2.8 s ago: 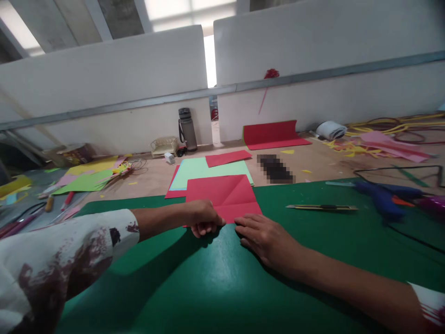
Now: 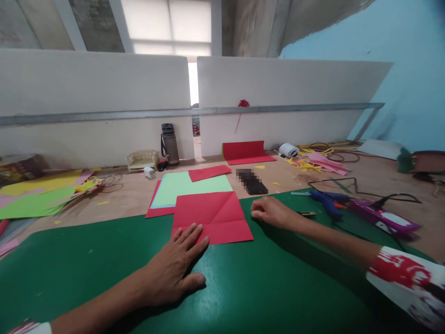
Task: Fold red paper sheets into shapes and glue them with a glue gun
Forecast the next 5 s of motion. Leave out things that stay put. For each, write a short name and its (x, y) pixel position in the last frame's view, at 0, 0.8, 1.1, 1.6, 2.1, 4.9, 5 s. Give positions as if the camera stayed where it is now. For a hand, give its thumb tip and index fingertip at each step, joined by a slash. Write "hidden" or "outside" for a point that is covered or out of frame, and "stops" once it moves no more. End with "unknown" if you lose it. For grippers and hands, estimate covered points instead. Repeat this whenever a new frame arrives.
creased red paper sheet: (210, 217) (206, 256) (206, 255) (211, 257) (214, 248) (213, 235) (211, 238)
left hand: (206, 283)/(210, 239) (200, 247)/(212, 231) (197, 243)/(205, 223) (184, 248)/(196, 231) (196, 292)/(204, 256) (221, 286)/(219, 242) (221, 289)/(219, 243)
right hand: (253, 217)/(255, 220) (250, 326)/(240, 332) (248, 241)/(233, 237) (233, 225)/(221, 223) (237, 264)/(236, 275) unknown

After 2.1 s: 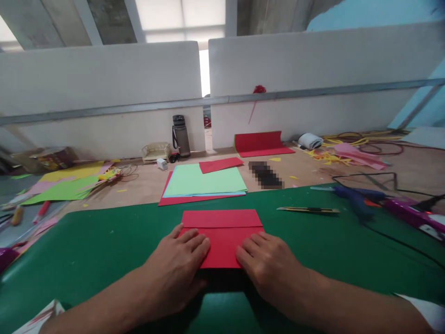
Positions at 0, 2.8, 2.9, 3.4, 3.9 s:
creased red paper sheet: (222, 238) (222, 226) (220, 229) (224, 229) (224, 229)
left hand: (203, 278)/(212, 245) (229, 275)/(228, 233) (228, 278)/(228, 235) (229, 285)/(228, 235) (231, 293)/(233, 239)

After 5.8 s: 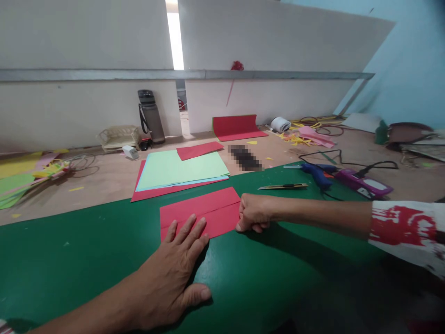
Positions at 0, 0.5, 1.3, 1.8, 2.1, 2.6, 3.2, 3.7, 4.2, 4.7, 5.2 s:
creased red paper sheet: (202, 213) (204, 213) (208, 213) (208, 214) (207, 214) (207, 216) (205, 216) (209, 214) (210, 213) (200, 168) (170, 135)
right hand: (239, 232)/(250, 227) (255, 224)/(268, 223) (227, 221)/(231, 221) (227, 223)/(233, 223) (226, 222)/(233, 222) (228, 222)/(237, 225) (230, 222)/(239, 226) (216, 233)/(210, 204) (249, 224)/(242, 225) (225, 254)/(210, 238) (151, 282)/(146, 236)

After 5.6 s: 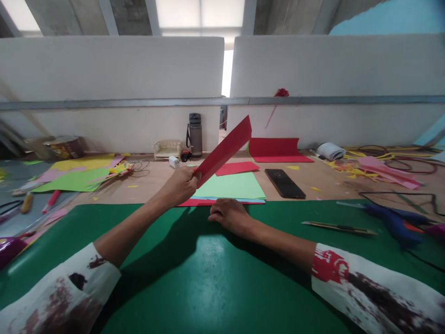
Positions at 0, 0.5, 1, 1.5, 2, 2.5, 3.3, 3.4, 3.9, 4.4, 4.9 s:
creased red paper sheet: (222, 152) (227, 158) (229, 162) (243, 174) (246, 197) (249, 191) (235, 207) (236, 206) (234, 203) (231, 195) (235, 240)
left hand: (200, 174)/(198, 184) (203, 179)/(202, 188) (206, 182)/(203, 191) (216, 192)/(220, 197) (209, 207)/(221, 186) (212, 204)/(226, 186) (199, 218)/(214, 200) (200, 218)/(215, 201) (200, 214)/(212, 198) (193, 210)/(204, 190) (224, 273)/(223, 243)
right hand: (212, 214)/(214, 216) (211, 213)/(213, 215) (190, 311)/(176, 276) (255, 273)/(249, 236) (256, 305)/(243, 258) outside/(162, 280) (209, 261)/(217, 257) (208, 263)/(217, 259) (223, 239)/(222, 244) (253, 242)/(248, 231) (271, 234)/(264, 222)

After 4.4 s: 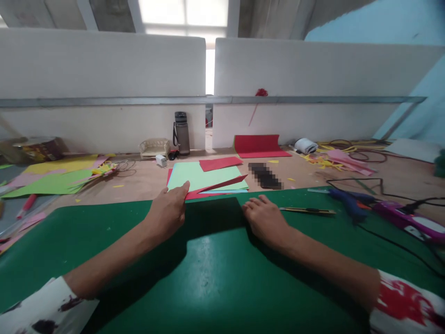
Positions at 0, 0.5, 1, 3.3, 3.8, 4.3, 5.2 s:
creased red paper sheet: (214, 186) (218, 227) (216, 235) (217, 245) (224, 246) (223, 226) (231, 231)
left hand: (179, 203)/(189, 184) (208, 256)/(208, 231) (202, 227)/(206, 221) (179, 229)/(189, 224) (187, 255)/(203, 255) (193, 227)/(188, 249) (209, 237)/(214, 214)
right hand: (235, 227)/(231, 219) (249, 219)/(243, 208) (233, 246)/(230, 234) (261, 245)/(247, 245) (266, 242)/(247, 237) (261, 227)/(266, 241) (247, 220)/(246, 223)

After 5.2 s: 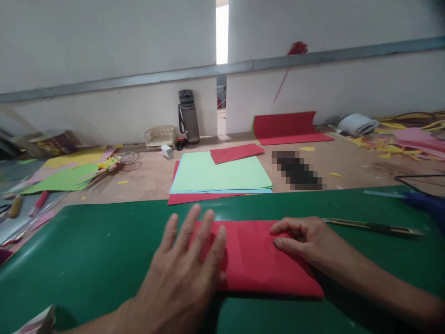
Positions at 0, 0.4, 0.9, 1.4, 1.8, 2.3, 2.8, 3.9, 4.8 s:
creased red paper sheet: (250, 255) (252, 254) (250, 253) (251, 252) (251, 251) (249, 251) (241, 255) stops
left hand: (219, 265)/(226, 232) (260, 298)/(254, 241) (255, 289)/(250, 237) (258, 287)/(246, 233) (258, 284)/(246, 230) (256, 284)/(247, 233) (248, 285)/(249, 239) (254, 290)/(248, 239) (258, 289)/(247, 238)
right hand: (272, 239)/(270, 240) (270, 231)/(268, 230) (262, 225)/(269, 231) (267, 226)/(273, 233) (269, 226)/(273, 233) (267, 227)/(271, 227) (285, 248)/(289, 255) (287, 251)/(291, 257) (281, 237)/(282, 244)

